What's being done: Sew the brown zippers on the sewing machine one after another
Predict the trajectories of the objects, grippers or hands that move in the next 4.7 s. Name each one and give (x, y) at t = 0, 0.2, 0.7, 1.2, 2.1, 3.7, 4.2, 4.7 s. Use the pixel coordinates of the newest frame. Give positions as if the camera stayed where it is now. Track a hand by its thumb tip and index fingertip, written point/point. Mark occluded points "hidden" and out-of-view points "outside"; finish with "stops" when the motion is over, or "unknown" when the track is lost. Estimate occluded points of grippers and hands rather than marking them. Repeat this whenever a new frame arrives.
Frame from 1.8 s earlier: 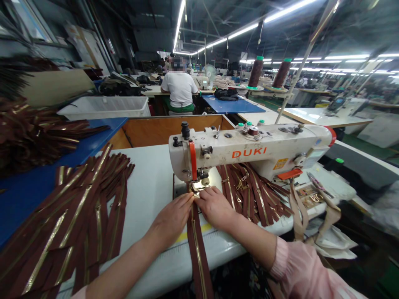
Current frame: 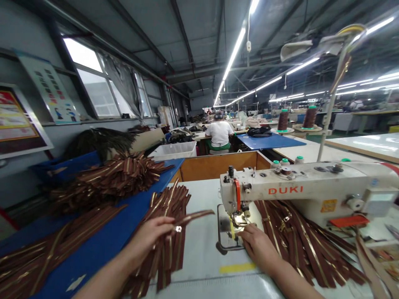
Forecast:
brown zipper with gold teeth: (178, 223) (152, 188) hidden hidden hidden hidden hidden hidden
small white label: hidden hidden hidden hidden hidden hidden (270, 236) (268, 263)
left hand: (175, 225)/(177, 225) (156, 193)/(156, 194) (167, 211)/(169, 207) (155, 235)/(161, 232) (145, 252)/(158, 245) unknown
right hand: (245, 237)/(237, 239) (245, 237)/(237, 240) (245, 238)/(236, 239) (245, 238)/(237, 240) (245, 239)/(238, 242) (275, 235)/(272, 226) (282, 224)/(274, 216) (275, 250)/(265, 246)

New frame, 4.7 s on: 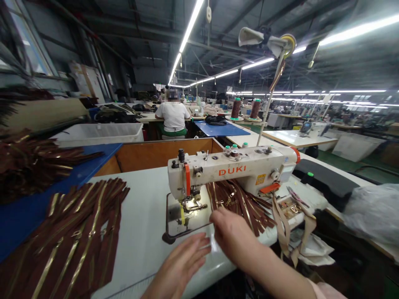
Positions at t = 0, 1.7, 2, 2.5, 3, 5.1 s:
brown zipper with gold teeth: hidden (188, 278) (170, 257) (178, 220) (180, 221) (184, 224)
right hand: (221, 229)/(212, 229) (187, 266)/(183, 291) (175, 251)/(173, 267) (186, 227)/(187, 232) (188, 226)/(186, 227) unknown

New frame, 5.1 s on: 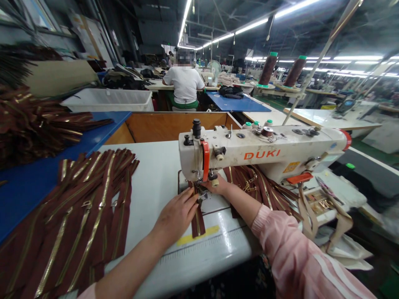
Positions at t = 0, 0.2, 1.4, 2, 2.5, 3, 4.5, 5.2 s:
brown zipper with gold teeth: (196, 203) (196, 204) (198, 201) (197, 198) (197, 202) (197, 202) (196, 199) (195, 192)
left hand: (197, 204)/(200, 196) (197, 204)/(200, 196) (199, 203)/(201, 193) (201, 229)/(204, 217) (197, 240)/(207, 228) (196, 242)/(207, 232) (200, 241)/(208, 228) (199, 220)/(204, 209)

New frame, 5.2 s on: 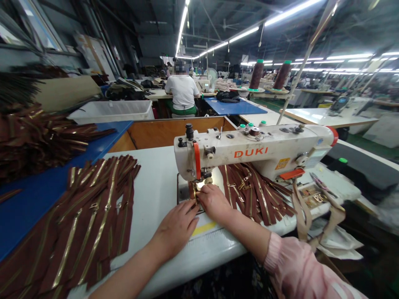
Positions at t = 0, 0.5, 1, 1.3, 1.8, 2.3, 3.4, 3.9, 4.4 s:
brown zipper with gold teeth: (193, 192) (193, 194) (191, 189) (190, 185) (189, 185) (177, 195) (202, 212) (191, 201) (187, 205)
left hand: (196, 217)/(201, 207) (194, 220)/(198, 207) (192, 212)/(196, 202) (190, 200)/(196, 194) (190, 196)/(200, 190) (176, 243)/(186, 229) unknown
right hand: (197, 199)/(198, 201) (200, 210)/(198, 209) (200, 204)/(200, 205) (199, 198)/(198, 200) (200, 198)/(201, 202) (201, 205)/(198, 208) (201, 203)/(202, 206) (189, 198)/(190, 201) (189, 200)/(185, 202)

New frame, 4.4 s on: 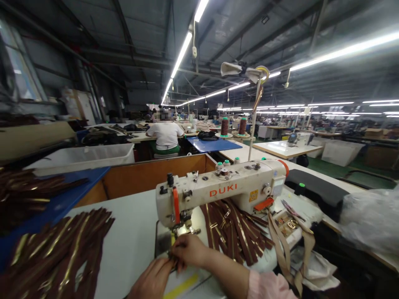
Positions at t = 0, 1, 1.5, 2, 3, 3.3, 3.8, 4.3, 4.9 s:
brown zipper with gold teeth: (170, 261) outside outside outside outside outside outside outside outside
left hand: (158, 275)/(175, 265) (169, 265)/(177, 266) (168, 272)/(181, 264) (170, 273)/(179, 271) (170, 279)/(183, 264) (170, 272)/(184, 255) (170, 265)/(183, 250) (173, 260)/(183, 247) (175, 257)/(185, 247)
right hand: (171, 253)/(167, 257) (185, 253)/(182, 259) (185, 253)/(183, 257) (184, 250)/(182, 254) (182, 245)/(180, 250) (185, 243)/(181, 246) (184, 256)/(182, 260) stops

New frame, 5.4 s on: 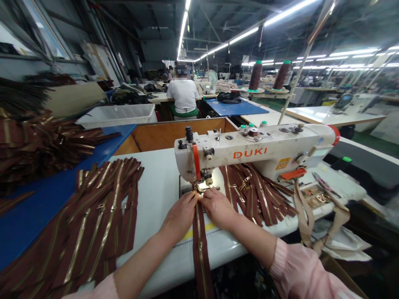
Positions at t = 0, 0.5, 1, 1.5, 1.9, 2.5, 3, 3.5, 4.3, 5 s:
brown zipper with gold teeth: (200, 243) (207, 247) (209, 250) (209, 249) (207, 248) (205, 242) (205, 242) (205, 242) (205, 241) (198, 228)
left hand: (193, 203)/(201, 196) (201, 247)/(212, 233) (206, 230)/(213, 222) (207, 232)/(214, 224) (204, 234)/(213, 231) (198, 218)/(204, 215) (198, 218)/(206, 215) (197, 218)/(206, 215) (198, 219)/(206, 216) (195, 202)/(199, 199)
right hand: (201, 203)/(199, 203) (210, 223)/(205, 227) (208, 218)/(204, 220) (207, 218)/(203, 218) (207, 224)/(203, 220) (208, 223)/(205, 218) (208, 223)/(205, 218) (207, 223)/(204, 219) (207, 222)/(205, 219) (202, 203)/(201, 201)

